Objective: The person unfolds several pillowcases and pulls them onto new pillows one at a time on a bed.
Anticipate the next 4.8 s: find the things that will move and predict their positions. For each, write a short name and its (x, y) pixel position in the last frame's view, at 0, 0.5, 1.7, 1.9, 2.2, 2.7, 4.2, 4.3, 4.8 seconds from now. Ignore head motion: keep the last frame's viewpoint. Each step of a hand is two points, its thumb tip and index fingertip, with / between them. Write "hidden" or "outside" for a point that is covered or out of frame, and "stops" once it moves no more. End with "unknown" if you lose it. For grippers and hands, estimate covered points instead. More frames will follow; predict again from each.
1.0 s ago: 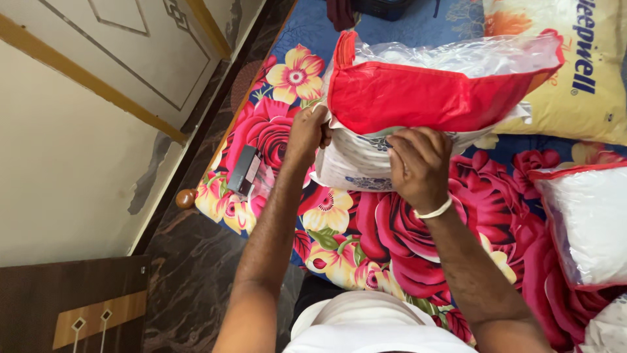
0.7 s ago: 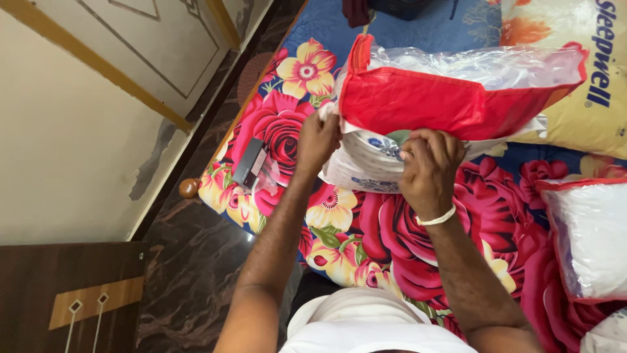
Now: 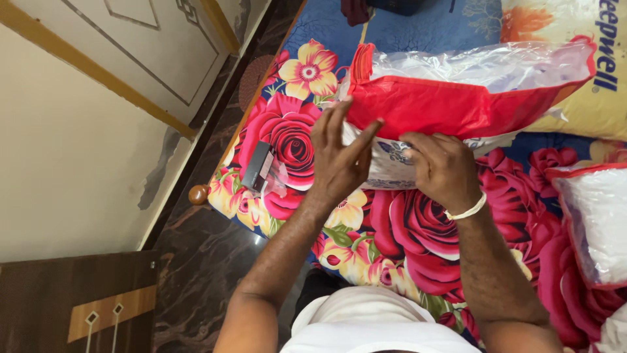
pillow in red and clear plastic cover: (462, 93) (469, 112) (464, 111) (469, 123) (462, 124) (458, 131) (443, 117) (444, 106) (446, 111)
white pillowcase with blue pattern: (394, 164) (389, 170) (438, 179) (447, 188) (456, 191) (461, 191) (449, 182) (448, 178) (450, 177)
left hand: (368, 140)/(377, 122) (374, 150)/(375, 144) (409, 165)/(404, 158) (427, 181)/(417, 176) (443, 192)/(432, 183) (453, 200)/(445, 184) (438, 165)/(436, 160) (440, 158)/(433, 154) (481, 181)/(468, 165)
right hand: (413, 149)/(406, 139) (405, 160)/(410, 155) (512, 167)/(510, 166) (514, 170)/(509, 170) (507, 174)/(505, 176) (493, 187)/(486, 177) (556, 151)/(542, 143) (555, 151)/(546, 140) (546, 143)/(547, 136)

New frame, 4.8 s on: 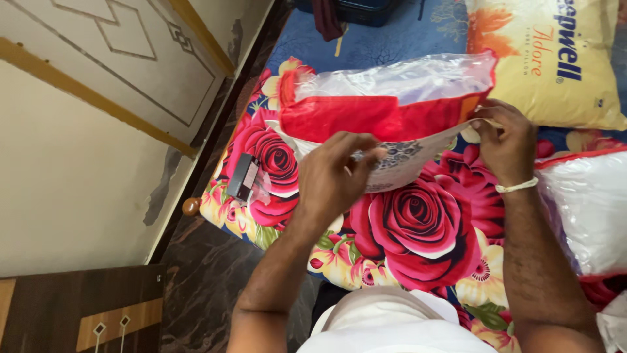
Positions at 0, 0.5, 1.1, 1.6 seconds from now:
pillow in red and clear plastic cover: (385, 100) (404, 94) stops
white pillowcase with blue pattern: (396, 162) (371, 161) stops
left hand: (385, 154)/(376, 141) (394, 129)/(294, 266) (397, 146)/(304, 247) (402, 152)/(347, 269)

